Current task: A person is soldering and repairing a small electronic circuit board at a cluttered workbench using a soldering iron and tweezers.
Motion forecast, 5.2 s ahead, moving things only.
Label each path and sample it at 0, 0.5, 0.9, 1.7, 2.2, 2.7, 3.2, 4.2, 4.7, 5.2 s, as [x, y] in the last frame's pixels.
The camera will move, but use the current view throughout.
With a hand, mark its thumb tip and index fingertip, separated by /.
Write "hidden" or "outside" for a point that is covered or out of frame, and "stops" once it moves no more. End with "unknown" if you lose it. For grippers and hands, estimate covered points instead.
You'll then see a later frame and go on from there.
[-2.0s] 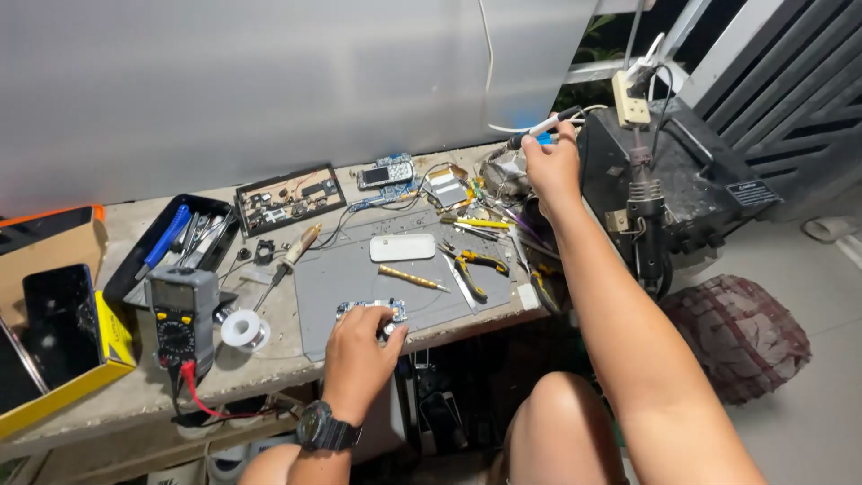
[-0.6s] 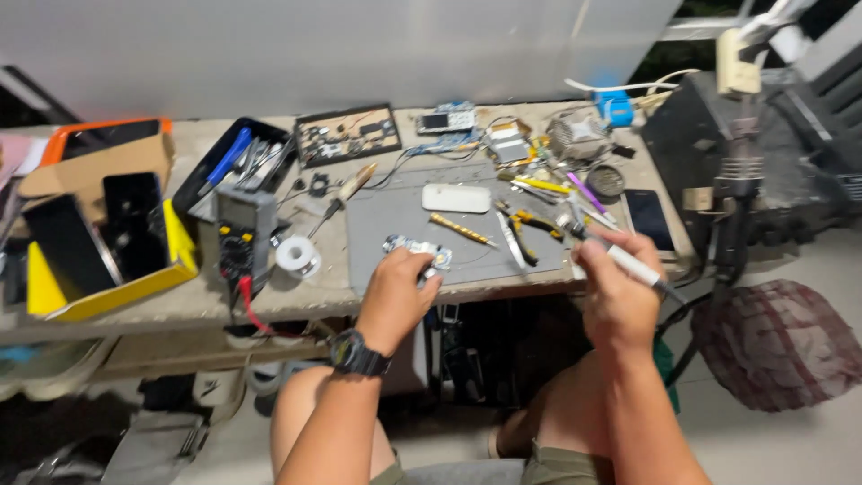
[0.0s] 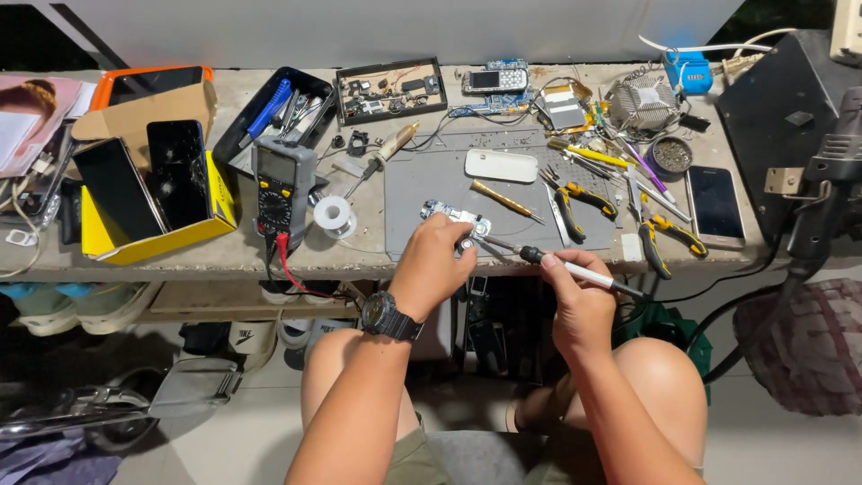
white-handled soldering iron: [566, 267] [563, 268] [563, 267] [562, 267] [583, 260] [832, 141] [776, 40] [721, 58] stops
small round metal component: hidden hidden hidden hidden [451, 221] [483, 219] [480, 218] [465, 210] [423, 205] [406, 203]
left hand: [472, 251]/[470, 230] [471, 251]/[469, 229] [470, 251]/[470, 230] [468, 252]/[469, 228] [455, 228]/[451, 197] [487, 227]/[482, 200] [485, 225]/[484, 199] [469, 221]/[466, 199] [416, 207]/[418, 203] [403, 205]/[403, 201]
right hand: [545, 255]/[559, 255] [544, 256]/[557, 256] [540, 256]/[553, 256] [538, 256]/[550, 256] [573, 251]/[582, 251] [802, 126]/[823, 125] [743, 39]/[757, 38] [572, 190]/[568, 180] [483, 234]/[477, 221] [463, 237]/[456, 209]

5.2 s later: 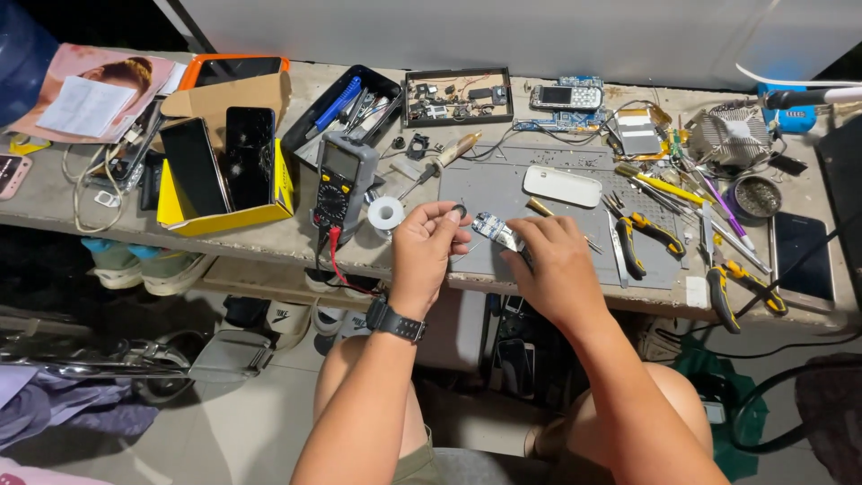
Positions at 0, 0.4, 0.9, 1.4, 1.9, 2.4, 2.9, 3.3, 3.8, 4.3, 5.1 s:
small blue and white circuit board: [500, 232] [496, 223] [493, 209] stops
small round metal component: [458, 212] [451, 213] [470, 233] [519, 247] [539, 252] [552, 256] [551, 255] [547, 252] [543, 250] stops
silver metal tweezers: [707, 232] [707, 232] [707, 232] [707, 232] [707, 232] [707, 232] [707, 232] [707, 232] [707, 214] [749, 187] [605, 257]
left hand: [455, 213]/[455, 209] [451, 223]/[447, 204] [461, 230]/[466, 228] [511, 237]/[514, 245] [535, 247]/[537, 242] [549, 250]/[552, 243] [551, 246]/[549, 242] [545, 243]/[546, 239] [547, 250]/[547, 235] [540, 254]/[542, 231] [550, 257]/[539, 233]
right hand: [511, 253]/[508, 224] [509, 242]/[503, 211] [480, 239]/[473, 227] [526, 249]/[520, 250] [545, 256]/[537, 255] [561, 255]/[551, 254] [557, 256]/[544, 254] [694, 226]/[702, 215] [693, 222]/[710, 206] [731, 198]/[756, 181] [574, 253]/[586, 244]

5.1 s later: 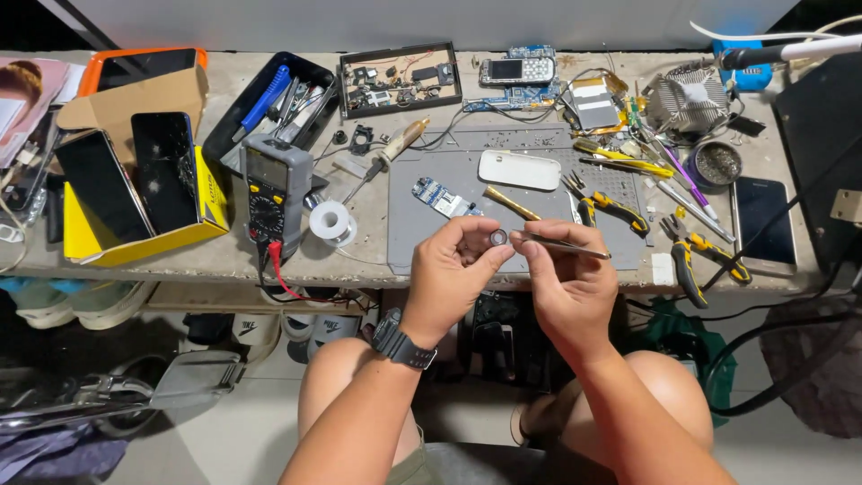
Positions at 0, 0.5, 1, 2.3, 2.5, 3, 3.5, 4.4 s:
silver metal tweezers: [563, 247] [554, 247] [553, 248] [553, 255] stops
left hand: [508, 249]/[494, 224] [508, 252]/[498, 232] [508, 253]/[501, 230] [495, 242]/[497, 229] [494, 241]/[494, 226] [508, 246]/[504, 218] [499, 244]/[507, 220] [490, 241]/[486, 209]
right hand: [531, 244]/[542, 233] [526, 244]/[537, 235] [521, 243]/[533, 240] [518, 245]/[528, 243] stops

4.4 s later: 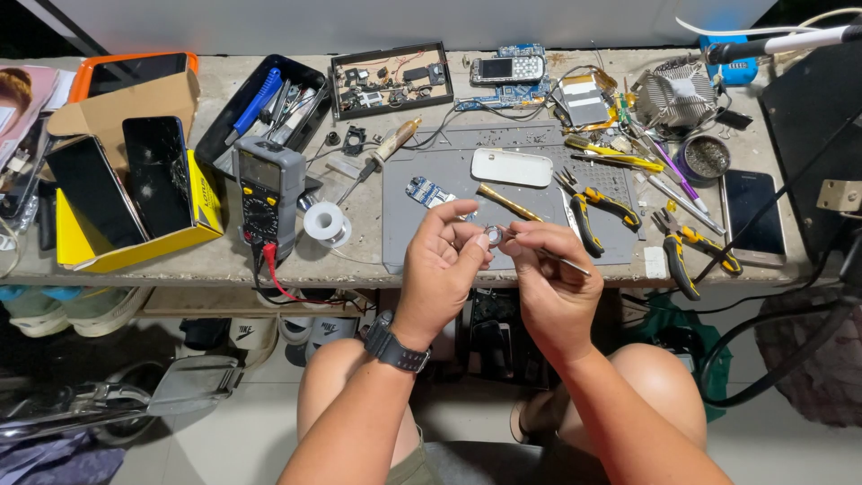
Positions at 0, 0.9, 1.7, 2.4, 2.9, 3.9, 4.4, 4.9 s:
small round metal component: [492, 236] [491, 234] [490, 232] [488, 239] [492, 245] [491, 242] [490, 242] [476, 223]
silver metal tweezers: [550, 255] [547, 265] [550, 248] [544, 256] [546, 271] [550, 262] [551, 247] [607, 204]
left hand: [483, 238]/[479, 207] [487, 241]/[488, 218] [487, 239]/[487, 213] [478, 234]/[488, 222] [483, 238]/[489, 229] [482, 237]/[490, 227] [481, 235]/[491, 226] [465, 221]/[464, 203]
right hand: [511, 241]/[519, 240] [510, 247]/[514, 248] [516, 244]/[529, 237] [507, 257]/[520, 246] [502, 266]/[516, 257] [512, 259]/[525, 250] [518, 247]/[530, 237] [595, 205]/[584, 202]

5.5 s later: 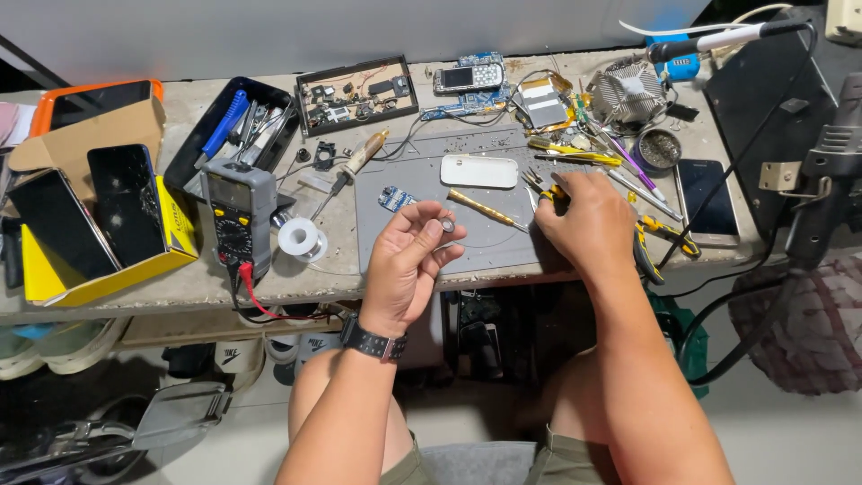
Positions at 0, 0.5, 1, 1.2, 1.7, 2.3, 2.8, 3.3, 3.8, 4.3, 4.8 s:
small round metal component: [446, 225] [446, 221] [447, 221] [450, 221] [449, 220] [453, 220] [476, 239] [475, 242] [467, 237] [460, 233] [452, 228]
yellow and black pliers: [554, 197] [487, 250] [488, 248] [487, 246] [483, 245] [486, 245] [569, 196] [574, 202] stops
silver craft knife: [644, 194] [644, 194] [644, 194] [644, 194] [644, 194] [644, 194] [644, 194] [639, 187] [635, 182] [632, 177] [572, 153]
left hand: [436, 222]/[437, 207] [441, 221]/[439, 199] [440, 222]/[439, 198] [446, 222]/[444, 199] [445, 221]/[440, 199] [449, 223]/[444, 202] [471, 236]/[470, 230] [471, 237]/[469, 228] [474, 241]/[474, 230] [467, 239]/[467, 229] [441, 225]/[447, 214]
right hand: [544, 204]/[561, 181] [481, 267]/[474, 236] [485, 263]/[477, 232] [480, 261]/[476, 233] [480, 258]/[472, 233] [480, 257]/[476, 234] [560, 208]/[573, 185] [588, 178]/[583, 169] [631, 176]/[629, 166] [623, 181]/[624, 178] [575, 181]/[568, 163]

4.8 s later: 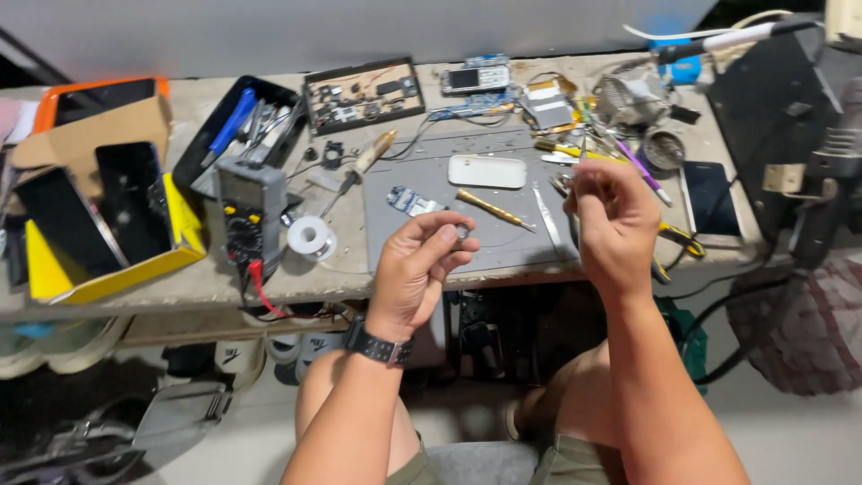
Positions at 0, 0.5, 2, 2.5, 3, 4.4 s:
small round metal component: [461, 232] [464, 231] [478, 238] stops
silver craft knife: [587, 159] [570, 218] [544, 265] [535, 269] [558, 256] [560, 248]
left hand: [450, 229]/[456, 217] [457, 229]/[460, 214] [483, 248]/[468, 214] [484, 250]/[470, 216] [487, 253]/[478, 221] [491, 259]/[482, 222]
right hand: [584, 185]/[578, 168] [545, 223]/[530, 207] [501, 245]/[512, 241] [493, 245]/[502, 243] [506, 238]/[518, 245] [509, 239]/[519, 244]

